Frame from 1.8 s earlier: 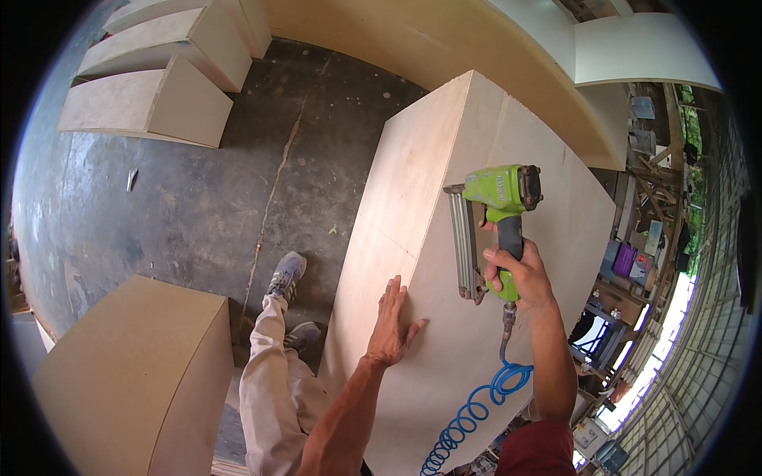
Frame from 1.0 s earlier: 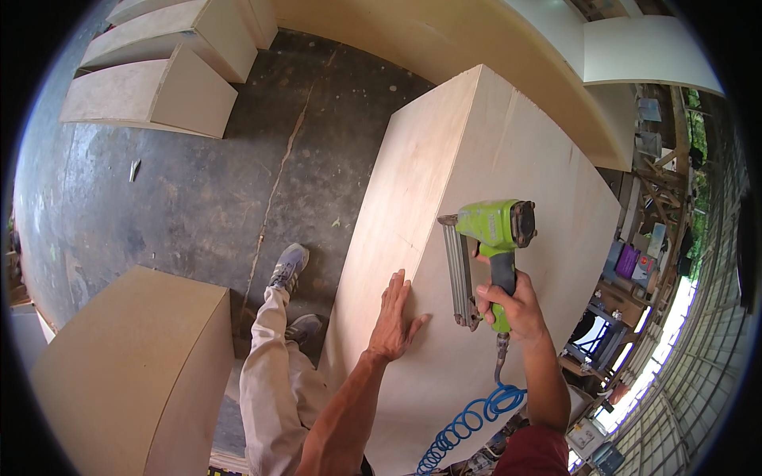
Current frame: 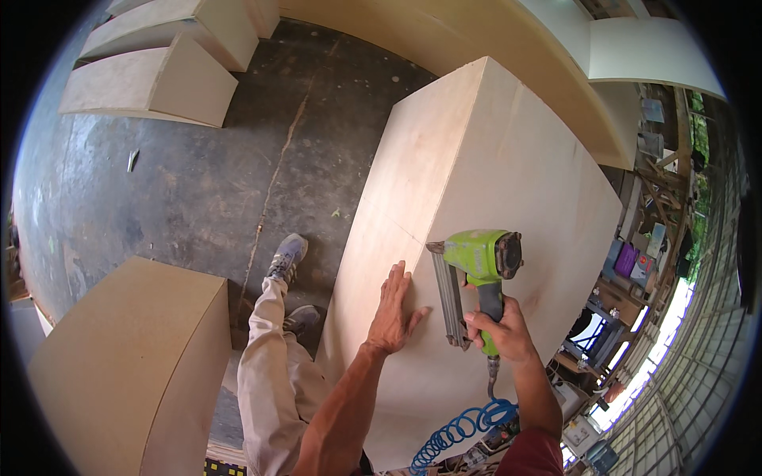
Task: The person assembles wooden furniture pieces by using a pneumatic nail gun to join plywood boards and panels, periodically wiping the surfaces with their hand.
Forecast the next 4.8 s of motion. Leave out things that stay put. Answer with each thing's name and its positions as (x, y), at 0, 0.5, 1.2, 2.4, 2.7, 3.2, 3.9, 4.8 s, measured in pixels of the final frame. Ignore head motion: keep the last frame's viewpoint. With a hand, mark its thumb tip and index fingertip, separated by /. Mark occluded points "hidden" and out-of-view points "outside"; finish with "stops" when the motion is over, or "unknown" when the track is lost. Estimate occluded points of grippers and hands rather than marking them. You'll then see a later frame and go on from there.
green pneumatic nail gun with blue coiled hose: (479, 275) (467, 306) (455, 332) (457, 390) (444, 405) (436, 410) stops
right hand: (468, 316)/(466, 292) (458, 346)/(455, 328) (444, 368)/(450, 366) (439, 392)/(466, 385) (425, 402)/(449, 400) (365, 474)/(358, 472) (364, 464)/(357, 463) (364, 464)/(355, 466)

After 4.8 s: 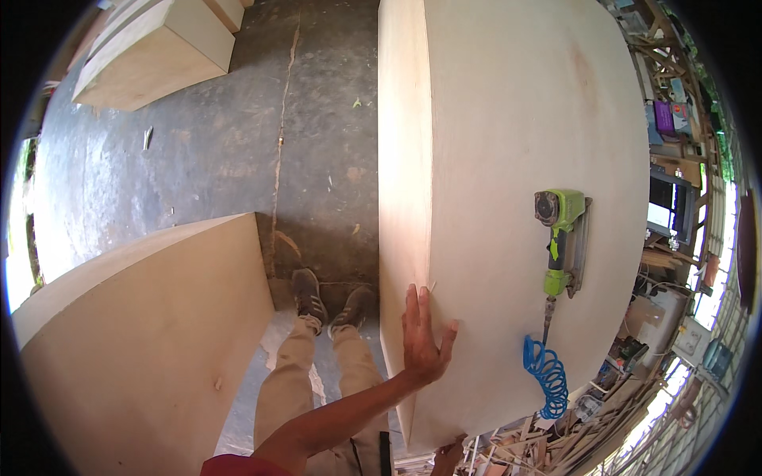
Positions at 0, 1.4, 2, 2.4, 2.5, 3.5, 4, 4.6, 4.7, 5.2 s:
left hand: (455, 322)/(422, 290) (370, 408)/(351, 406) (390, 405)/(357, 413) (378, 403)/(352, 416) (375, 403)/(350, 415) (426, 396)/(387, 406) (404, 398)/(380, 393) (386, 342)/(379, 339) (388, 341)/(382, 338) (389, 347)/(387, 342)
right hand: (466, 434)/(454, 440) (592, 352)/(593, 352) (591, 349)/(590, 350) (591, 349)/(587, 353) (591, 349)/(587, 353) (380, 317)/(399, 269) (391, 324)/(404, 277) (392, 331)/(407, 285) (396, 330)/(413, 282) (421, 67)/(409, 67)

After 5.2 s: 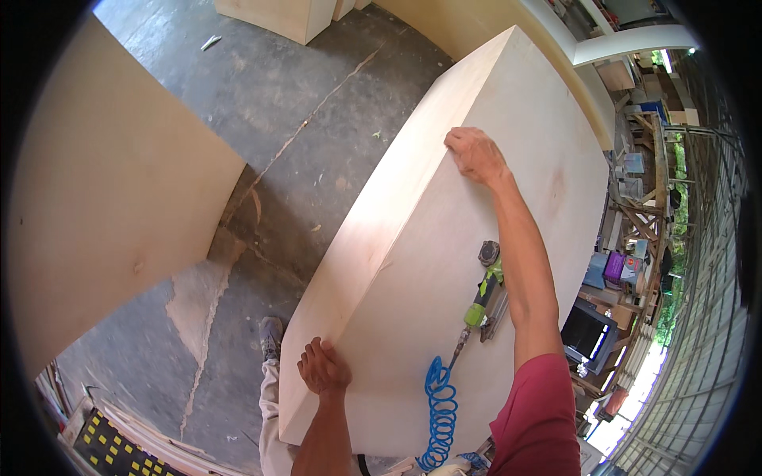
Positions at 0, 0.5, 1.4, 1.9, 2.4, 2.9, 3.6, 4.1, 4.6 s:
green pneumatic nail gun with blue coiled hose: (487, 282) (487, 282) (526, 216) (505, 111) (502, 117) (500, 124) (498, 135) (490, 146) (492, 150)
right hand: (457, 154)/(449, 150) (390, 271)/(385, 267) (520, 239)/(520, 234) (499, 126)/(497, 122) (500, 130)/(496, 127) (500, 136)/(494, 132) (497, 150)/(491, 143) (493, 166)/(484, 157) (493, 170)/(485, 161)

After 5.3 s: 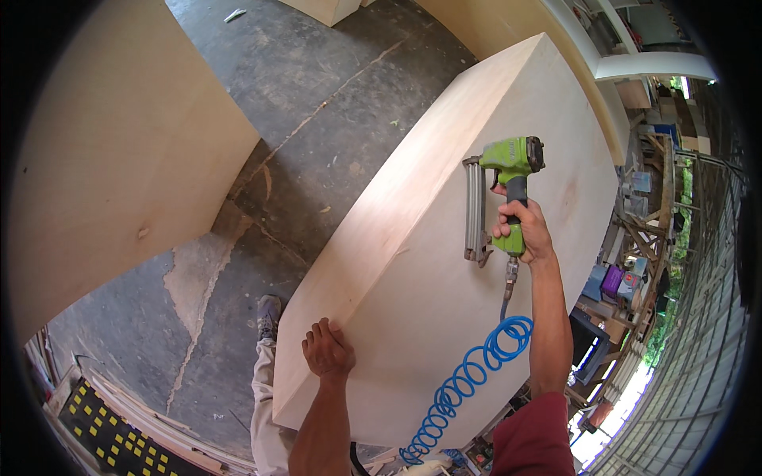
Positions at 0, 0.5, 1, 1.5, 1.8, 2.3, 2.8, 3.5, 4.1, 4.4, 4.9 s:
green pneumatic nail gun with blue coiled hose: (505, 182) (498, 190) (498, 193) (489, 207) (490, 206) (489, 208) (478, 228) (469, 251) (458, 267) (451, 275) (453, 278)
left hand: (334, 324)/(328, 322) (337, 317)/(332, 316) (339, 313)/(334, 312) (346, 301)/(340, 301) (347, 301)/(341, 301) (348, 300)/(341, 301) (351, 296)/(344, 297) (355, 293)/(349, 296) stops
right hand: (503, 206)/(496, 192) (499, 217)/(489, 200) (497, 221)/(489, 207) (488, 238)/(479, 219) (489, 237)/(479, 218) (488, 239)/(479, 223) (476, 262)/(469, 242) (464, 289)/(460, 280) (457, 305)/(462, 308) (450, 316)/(453, 316) (447, 317)/(442, 295)

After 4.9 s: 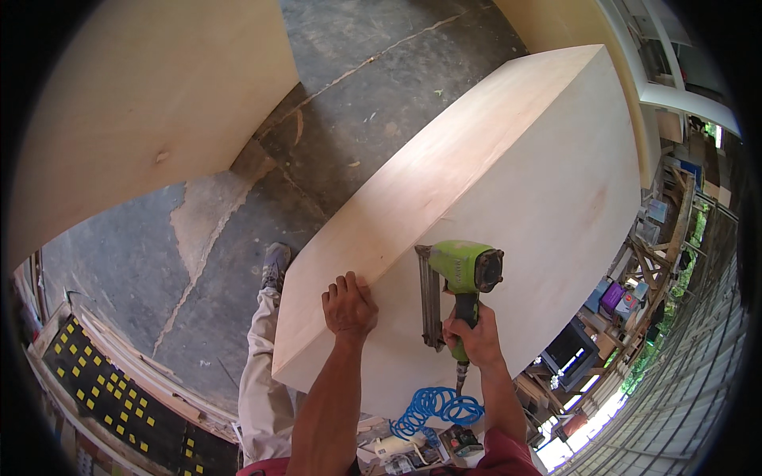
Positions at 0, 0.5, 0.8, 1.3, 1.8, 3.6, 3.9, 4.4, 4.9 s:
green pneumatic nail gun with blue coiled hose: (458, 284) (442, 303) (432, 309) (420, 320) (411, 327) (381, 390) (370, 391) (410, 351) (392, 346)
left hand: (360, 279)/(355, 281) (361, 279)/(355, 279) (361, 279)/(355, 280) (361, 280)/(354, 275) (359, 281)/(351, 271) (292, 361)/(285, 357) stops
right hand: (445, 322)/(444, 298) (431, 340)/(438, 339) (422, 347)/(428, 343) (411, 359)/(417, 359) (402, 364)/(408, 363) (374, 414)/(375, 395) (371, 406)/(375, 402) (406, 376)/(406, 348) (391, 367)/(390, 342)

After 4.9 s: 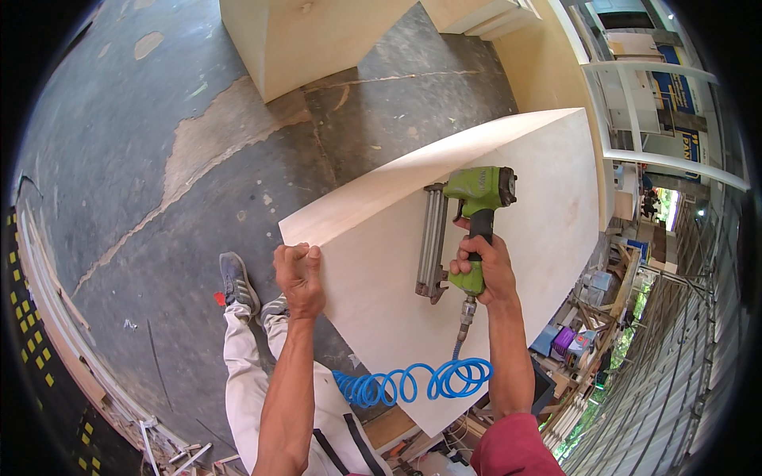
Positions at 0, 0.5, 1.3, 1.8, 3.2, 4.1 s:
green pneumatic nail gun with blue coiled hose: (468, 218) (469, 217) (450, 231) (424, 250) (376, 286) (367, 295)
left hand: (317, 250)/(308, 254) (317, 248)/(308, 255) (321, 248)/(312, 253) (323, 249)/(315, 252) (302, 258)/(297, 237) (298, 272)/(289, 239)
right hand: (466, 241)/(457, 224) (468, 242)/(458, 226) (447, 264)/(438, 243) (422, 290)/(412, 264) (373, 332)/(365, 303) (365, 339)/(364, 330)

